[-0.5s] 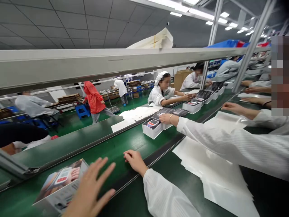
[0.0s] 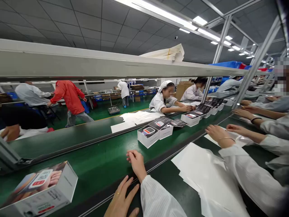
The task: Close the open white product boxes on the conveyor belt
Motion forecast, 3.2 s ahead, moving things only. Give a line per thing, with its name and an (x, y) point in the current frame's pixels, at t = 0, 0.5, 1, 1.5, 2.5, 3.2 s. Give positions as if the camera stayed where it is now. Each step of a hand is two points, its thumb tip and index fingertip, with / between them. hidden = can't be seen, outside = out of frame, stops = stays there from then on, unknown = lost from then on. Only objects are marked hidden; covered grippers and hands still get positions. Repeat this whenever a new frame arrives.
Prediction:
white product box with printed lid: (148, 136) (148, 136) (132, 144) (125, 145) (87, 176) (58, 184)
white product box with printed lid: (163, 129) (163, 129) (163, 129) (163, 129) (137, 140) (124, 143)
left hand: (134, 205)/(139, 185) (142, 146)/(144, 140) (122, 161)/(127, 153) (123, 153)/(120, 141) (81, 183)/(93, 154) (119, 157)/(116, 143)
right hand: (130, 151)/(127, 151) (157, 142)/(155, 140) (145, 141)/(148, 139) (135, 146)/(134, 142) (148, 135)/(146, 136) (133, 141)/(132, 139)

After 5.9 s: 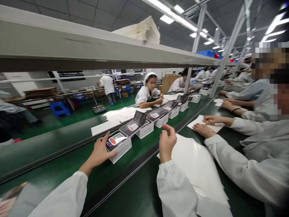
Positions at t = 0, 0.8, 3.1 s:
white product box with printed lid: (119, 146) (86, 164) outside
white product box with printed lid: (144, 128) (144, 128) (94, 168)
left hand: (117, 150)/(108, 132) (88, 174)/(79, 160) (92, 173)/(97, 146)
right hand: (163, 130)/(162, 124) (105, 157)/(104, 149) (110, 146)/(109, 147)

